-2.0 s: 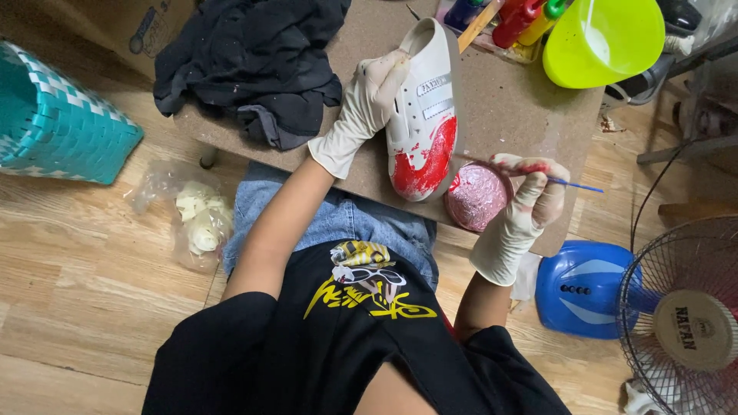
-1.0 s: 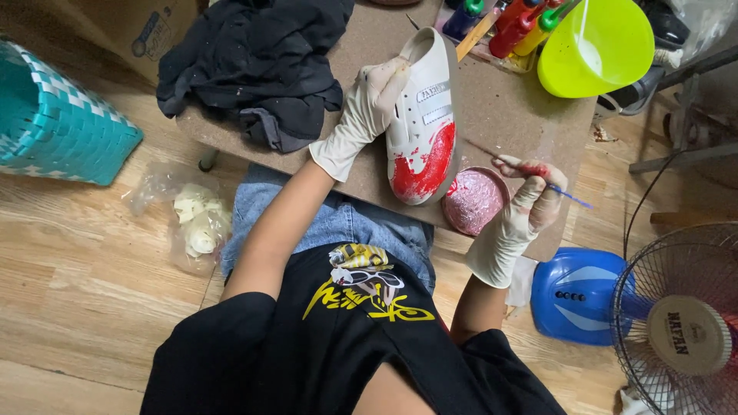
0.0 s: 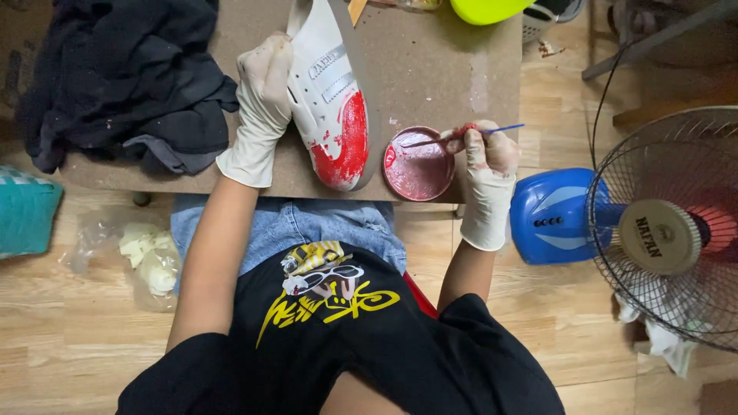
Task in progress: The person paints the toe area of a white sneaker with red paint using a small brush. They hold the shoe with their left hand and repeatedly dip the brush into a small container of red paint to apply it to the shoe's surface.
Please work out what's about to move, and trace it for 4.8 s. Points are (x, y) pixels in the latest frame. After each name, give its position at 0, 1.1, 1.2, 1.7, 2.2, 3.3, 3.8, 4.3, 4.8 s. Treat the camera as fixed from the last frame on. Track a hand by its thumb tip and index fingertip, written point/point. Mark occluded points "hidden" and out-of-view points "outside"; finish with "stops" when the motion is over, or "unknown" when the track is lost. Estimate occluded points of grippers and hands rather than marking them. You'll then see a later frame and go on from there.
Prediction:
left hand: (285, 51)/(288, 66) (286, 49)/(296, 58) (284, 47)/(296, 59) (285, 48)/(291, 63) (290, 53)/(296, 51) (294, 56)/(295, 61) (295, 59)/(297, 44) stops
right hand: (469, 128)/(463, 136) (453, 123)/(442, 135) (452, 124)/(443, 134) (454, 122)/(443, 136) (460, 120)/(452, 134) (489, 118)/(476, 120) (464, 133)/(454, 135) (466, 133)/(456, 136) (460, 124)/(448, 132)

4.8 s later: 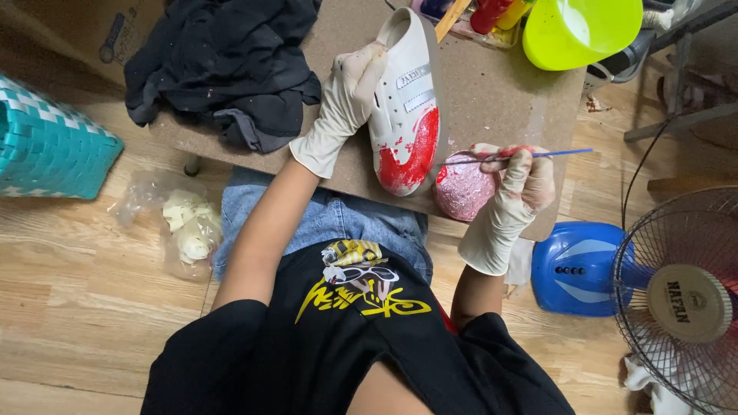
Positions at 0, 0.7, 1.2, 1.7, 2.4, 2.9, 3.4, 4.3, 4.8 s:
thin blue-handled paintbrush: (515, 157) (511, 160) (526, 159) (507, 154) (486, 149) stops
left hand: (380, 62)/(384, 51) (375, 66)/(382, 51) (377, 65)/(381, 52) (422, 70)/(425, 55) (376, 49)/(380, 66) (380, 57)/(379, 66) (385, 66)/(358, 76) (385, 63)/(362, 73) (376, 76)/(366, 69)
right hand: (525, 151)/(510, 157) (523, 153)/(514, 156) (547, 155)/(537, 155) (501, 145)/(493, 155) (507, 131)/(498, 148) (538, 132)/(524, 160) (564, 311)/(559, 311) (579, 279)/(579, 275) (580, 234)/(585, 256)

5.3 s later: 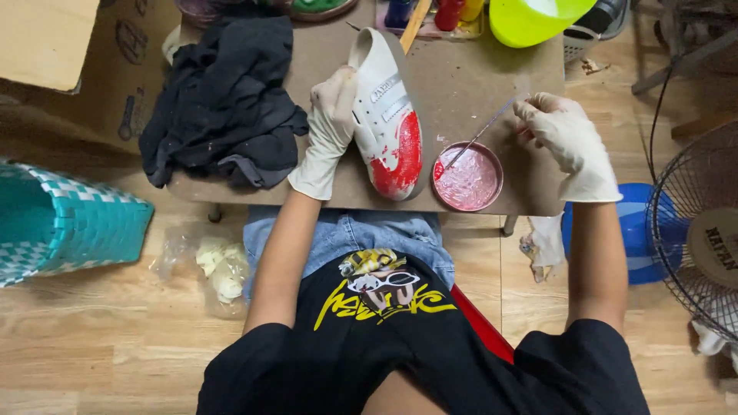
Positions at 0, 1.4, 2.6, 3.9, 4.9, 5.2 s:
white sneaker with red-painted toe: (386, 115) (362, 112) (362, 114) (359, 112) (384, 118) (385, 117)
left hand: (355, 84)/(356, 76) (333, 83)/(324, 104) (335, 86)/(324, 105) (339, 90)/(325, 104) (349, 88)/(347, 81) (347, 90)/(346, 79)
right hand: (518, 104)/(515, 116) (576, 252)/(609, 248) (603, 262)/(627, 240) (604, 259)/(626, 239) (505, 109)/(497, 120) (511, 107)/(506, 115)

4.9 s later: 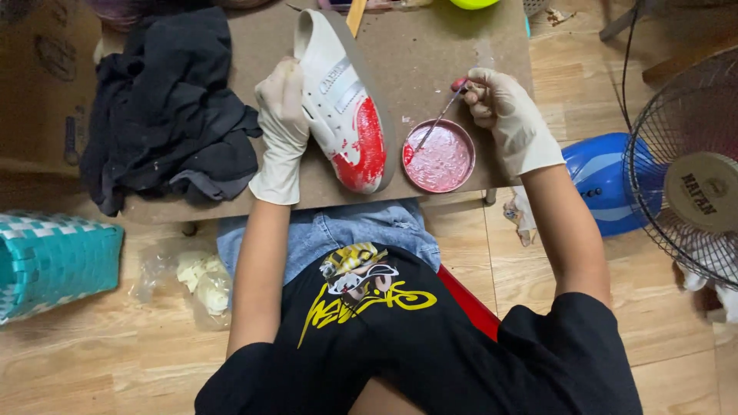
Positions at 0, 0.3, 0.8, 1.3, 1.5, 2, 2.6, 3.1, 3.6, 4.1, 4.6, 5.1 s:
thin blue-handled paintbrush: (444, 113) (451, 105) (455, 107) (465, 115) (467, 116) (481, 112) (475, 120) (465, 128) (462, 138) (463, 131) (465, 137) (455, 143)
right hand: (469, 74)/(464, 87) (476, 70)/(471, 80) (477, 79)/(474, 84) (492, 81)/(491, 88) (509, 80)/(501, 88) (543, 76)/(519, 90) (519, 113)/(521, 114) (501, 121)/(501, 125) (494, 132)/(494, 136) (499, 128)/(500, 132) (503, 129)/(497, 134) (486, 151)/(481, 145)

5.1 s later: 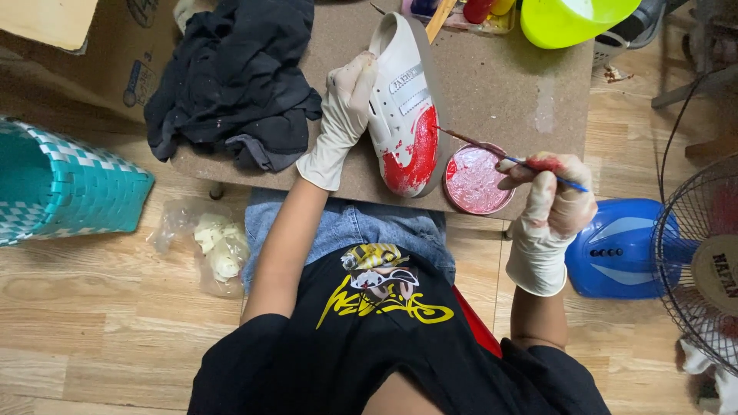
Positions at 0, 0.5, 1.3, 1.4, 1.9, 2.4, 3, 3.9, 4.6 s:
thin blue-handled paintbrush: (513, 160) (510, 164) (508, 165) (504, 169) (508, 175) (507, 172) (506, 171) (517, 161) (511, 168)
right hand: (547, 173)/(541, 167) (540, 181)/(532, 171) (540, 178)/(533, 171) (534, 178)/(525, 170) (538, 180)/(530, 173) (541, 178)/(532, 172) (540, 175)/(528, 170) (553, 167)/(544, 165) (547, 169)/(534, 167)

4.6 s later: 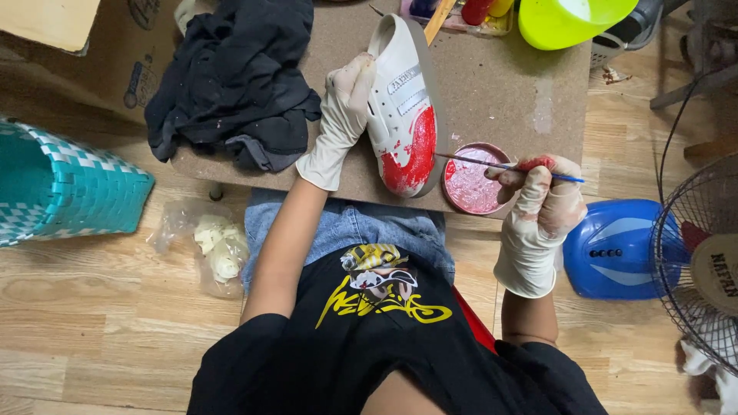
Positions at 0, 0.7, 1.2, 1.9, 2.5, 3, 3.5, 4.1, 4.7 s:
thin blue-handled paintbrush: (509, 167) (517, 155) (517, 151) (514, 151) (505, 151) (506, 154) (505, 157) (507, 162) (513, 156)
right hand: (545, 168)/(532, 166) (555, 153)/(542, 155) (556, 145)/(539, 149) (552, 150)/(540, 152) (541, 157)/(532, 154) (537, 162)/(533, 159) (536, 161)/(527, 161) (542, 161)/(530, 161) (553, 148)/(537, 154)

